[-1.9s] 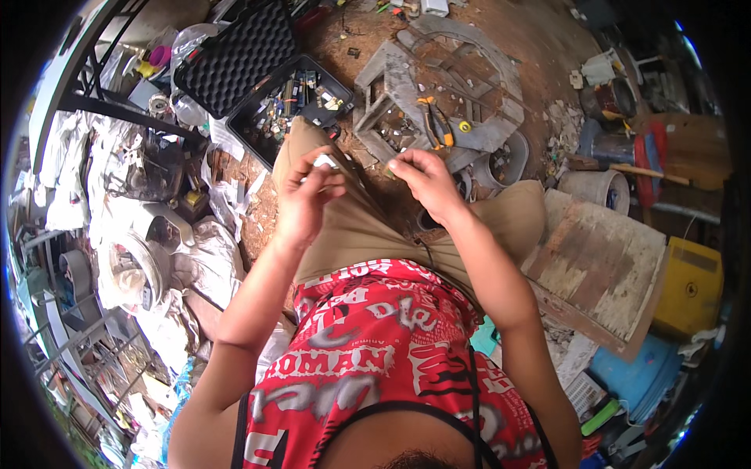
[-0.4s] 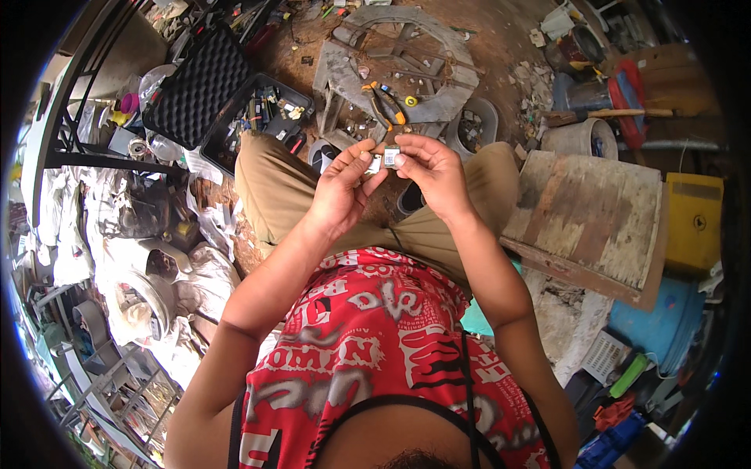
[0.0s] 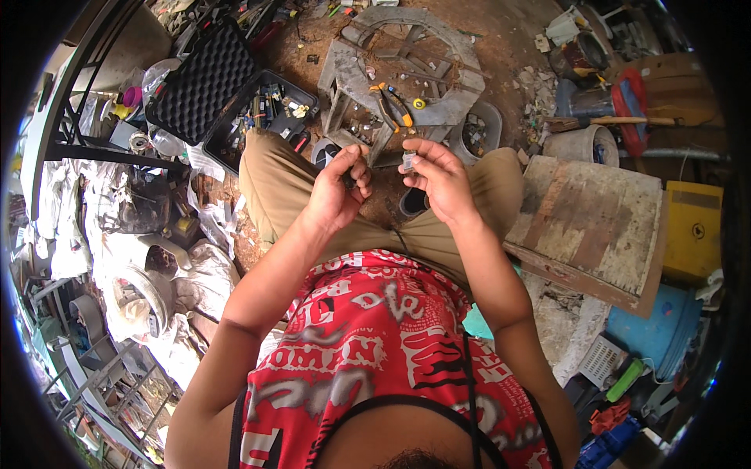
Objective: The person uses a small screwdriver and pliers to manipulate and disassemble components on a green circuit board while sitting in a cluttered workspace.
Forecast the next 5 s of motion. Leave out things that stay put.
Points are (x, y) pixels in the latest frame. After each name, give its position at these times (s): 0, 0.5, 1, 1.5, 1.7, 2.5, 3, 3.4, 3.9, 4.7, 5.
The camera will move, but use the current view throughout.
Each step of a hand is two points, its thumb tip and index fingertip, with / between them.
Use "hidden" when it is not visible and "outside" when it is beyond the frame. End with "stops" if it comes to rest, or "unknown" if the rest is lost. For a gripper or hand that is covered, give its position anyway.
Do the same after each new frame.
yellow and black screwdriver: (419, 103) (419, 103) (419, 103) (405, 40) (382, 49) (379, 49) (372, 47) (366, 45) (377, 68) (377, 75) (378, 75)
orange and black pliers: (391, 102) (391, 102) (391, 102) (391, 102) (391, 102) (391, 102) (391, 102) (391, 102) (391, 102) (460, 45) (436, 4)
small metal-cased green circuit board: (407, 163) (387, 131) (347, 97) stops
left hand: (352, 152)/(364, 149) (386, 140)/(385, 124) (358, 98)/(359, 91) (359, 100)/(357, 94) (360, 101)/(360, 95) (362, 100)/(359, 95) stops
right hand: (412, 160)/(406, 144) (399, 131)/(396, 119) (425, 120)/(420, 92) (399, 54)/(412, 30) (375, 61)/(388, 38) (379, 63)/(373, 33) (378, 62)/(367, 31) (372, 59)/(358, 29) (396, 78)/(424, 51) (464, 58)/(459, 60) (422, 35)/(447, 22)

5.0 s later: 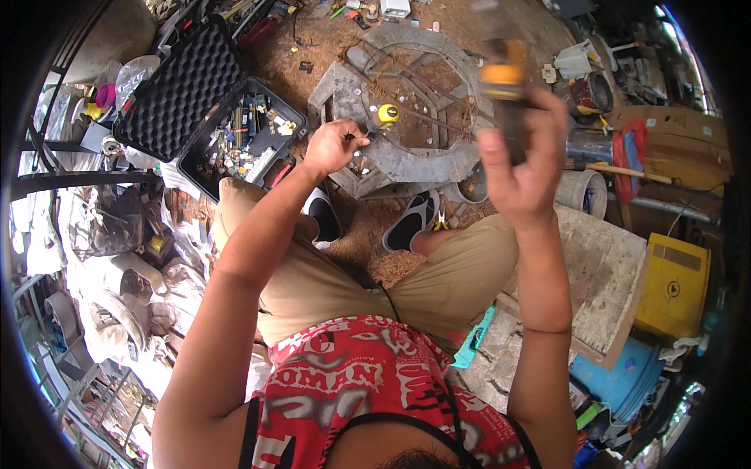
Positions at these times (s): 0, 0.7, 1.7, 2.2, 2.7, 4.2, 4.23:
yellow and black screwdriver: (385, 117) (376, 116) (388, 112) (374, 116) (420, 214) (434, 232) (432, 237)
orange and black pliers: (506, 94) (423, 134) (461, 125) (407, 156) (419, 165) stops
small metal-cased green circuit board: (350, 138) (353, 138) (356, 137) (354, 145) hidden (398, 160) (393, 165)
left hand: (367, 142)/(357, 138) (370, 142)/(358, 139) (369, 139)/(360, 136) (364, 147)/(357, 143) (374, 161)/(381, 152) (398, 167)/(402, 127) (395, 176)/(400, 138)
right hand: (474, 132)/(507, 116) (425, 166)/(445, 151) (444, 161)/(469, 151) (406, 179)/(418, 164) (432, 179)/(409, 175) (433, 253)/(431, 217) (432, 261)/(430, 226)

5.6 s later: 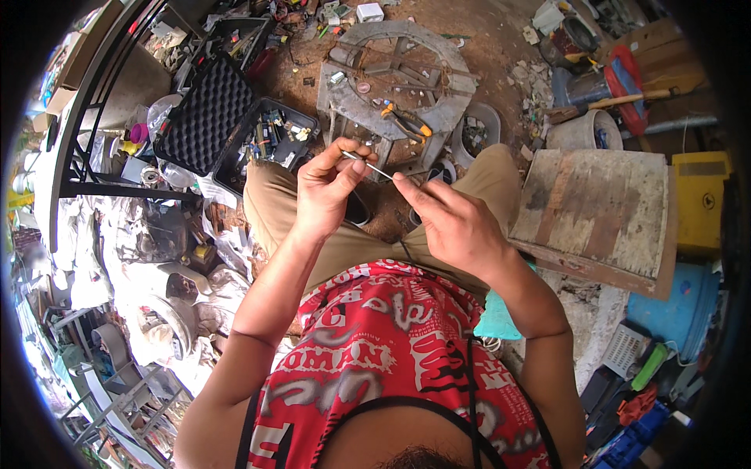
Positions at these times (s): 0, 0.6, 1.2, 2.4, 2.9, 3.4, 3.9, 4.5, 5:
yellow and black screwdriver: (393, 179) (394, 172) (399, 168) (396, 155) (395, 162) (392, 153) (412, 136) (408, 150) (429, 110)
small metal-cased green circuit board: (351, 156) (347, 155) (359, 161) (357, 154) (352, 152) (360, 155) (373, 160) (366, 151) (359, 162)
left hand: (359, 164)/(359, 146) (356, 161)/(355, 141) (364, 166)/(366, 147) (354, 158)/(353, 136) (348, 152)/(359, 133) (362, 159)/(364, 136) (366, 162)/(372, 128) (363, 156)/(366, 133) (357, 167)/(360, 151)
right hand: (431, 212)/(398, 177) (433, 203)/(401, 169) (441, 193)/(404, 165) (432, 169)/(407, 156) (433, 191)/(405, 163) (433, 172)/(404, 151) (400, 159)/(402, 133) (398, 140)/(392, 146) (426, 94)/(425, 95)

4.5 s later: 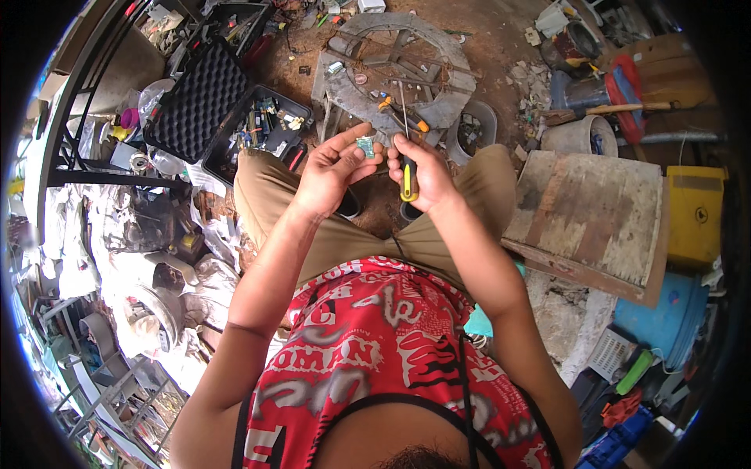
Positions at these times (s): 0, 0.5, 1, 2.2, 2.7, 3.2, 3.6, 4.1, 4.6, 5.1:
yellow and black screwdriver: (407, 147) (428, 106) (409, 161) (417, 121) (420, 118) (423, 116) (421, 113) (381, 82) (381, 96) (383, 81)
small metal-cased green circuit board: (365, 147) (356, 157) (380, 162) (321, 71) (335, 69) stops
small silver metal-cased module: (336, 67) (336, 67) (336, 67) (336, 67) (328, 66) (320, 65) (313, 64) (366, 89) (355, 97) (346, 103)
left hand: (361, 151)/(364, 127) (353, 162)/(357, 145) (371, 165)/(370, 156) (327, 79)/(318, 66) (327, 70)/(318, 70) (324, 72)/(315, 70) (303, 72)/(309, 77) (361, 93)/(365, 92) (359, 105)/(358, 98) (356, 109)/(354, 103)
right hand: (397, 136)/(391, 142) (426, 90)/(426, 90) (397, 160)/(395, 159) (422, 135)/(419, 114) (422, 129)/(422, 111) (421, 127)/(420, 110) (415, 122)/(415, 111) (372, 98)/(372, 90) (380, 110)/(377, 91) (396, 84)/(395, 67)

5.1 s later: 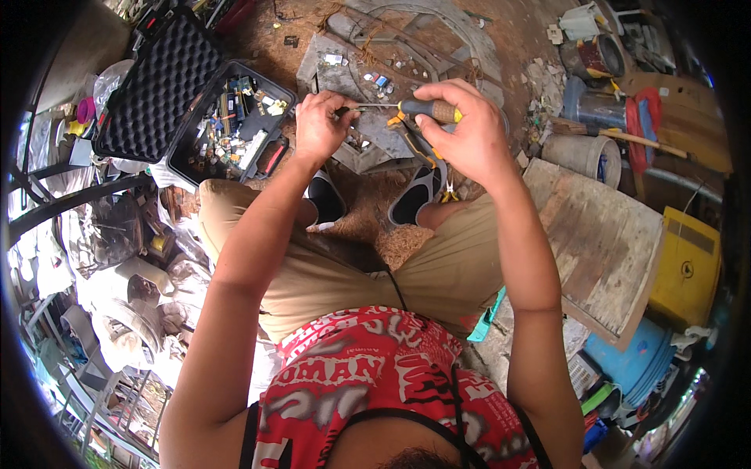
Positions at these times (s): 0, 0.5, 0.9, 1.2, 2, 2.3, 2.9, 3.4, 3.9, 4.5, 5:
yellow and black screwdriver: (408, 107) (414, 97) (393, 87) (389, 83) (373, 86) (380, 79) (379, 87) (375, 92) (363, 112) (433, 275) (489, 343)
orange and black pliers: (414, 138) (414, 138) (414, 138) (414, 138) (414, 138) (411, 132) (405, 101) (419, 133) (422, 154) stops
small silver metal-cased module: (345, 111) (348, 114) (346, 112) (347, 113) (342, 111) (345, 110) (346, 109) (341, 111) (336, 137) (322, 214) (402, 300)
left hand: (356, 115)/(354, 106) (355, 115)/(354, 106) (355, 115)/(353, 106) (355, 114)/(353, 105) (360, 112)/(352, 108) (363, 111)/(351, 110) (362, 111)/(351, 109) (360, 110)/(348, 110) (349, 121)/(340, 122) (336, 201)/(346, 173) (415, 299)/(422, 281)
right hand: (425, 115)/(428, 89) (393, 97)/(413, 78) (370, 94)/(392, 74) (365, 95)/(380, 68) (388, 80)/(430, 20) (409, 154)/(430, 120) (430, 122)/(459, 75) (412, 147)/(433, 120) (453, 153)/(462, 105) (446, 293)/(439, 263) (495, 354)/(497, 340)

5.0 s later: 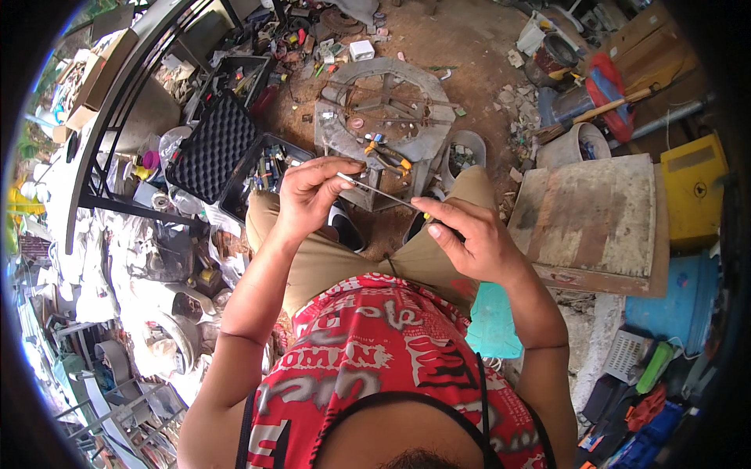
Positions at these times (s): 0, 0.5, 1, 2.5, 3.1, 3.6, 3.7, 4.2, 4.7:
yellow and black screwdriver: (417, 209) (388, 203) (385, 203) (368, 198) (382, 187) (380, 195) (379, 194) (375, 192) (370, 185)
small silver metal-cased module: (343, 177) (329, 173) (334, 170) (321, 167) (328, 160) (334, 163) (334, 164) (331, 164) (323, 158)
left hand: (352, 179)/(353, 167) (338, 176)/(336, 161) (336, 183)/(331, 147) (331, 169)/(326, 151) (319, 162)/(324, 146) (312, 165)/(333, 142) (317, 165)/(335, 141) (336, 172)/(326, 138) (336, 165)/(320, 132)
right hand: (434, 228)/(418, 201) (410, 227)/(394, 197) (407, 230)/(390, 198) (389, 230)/(373, 195) (409, 208)/(394, 183) (403, 219)/(386, 190) (403, 218)/(385, 189) (407, 224)/(383, 188) (403, 217)/(378, 181)

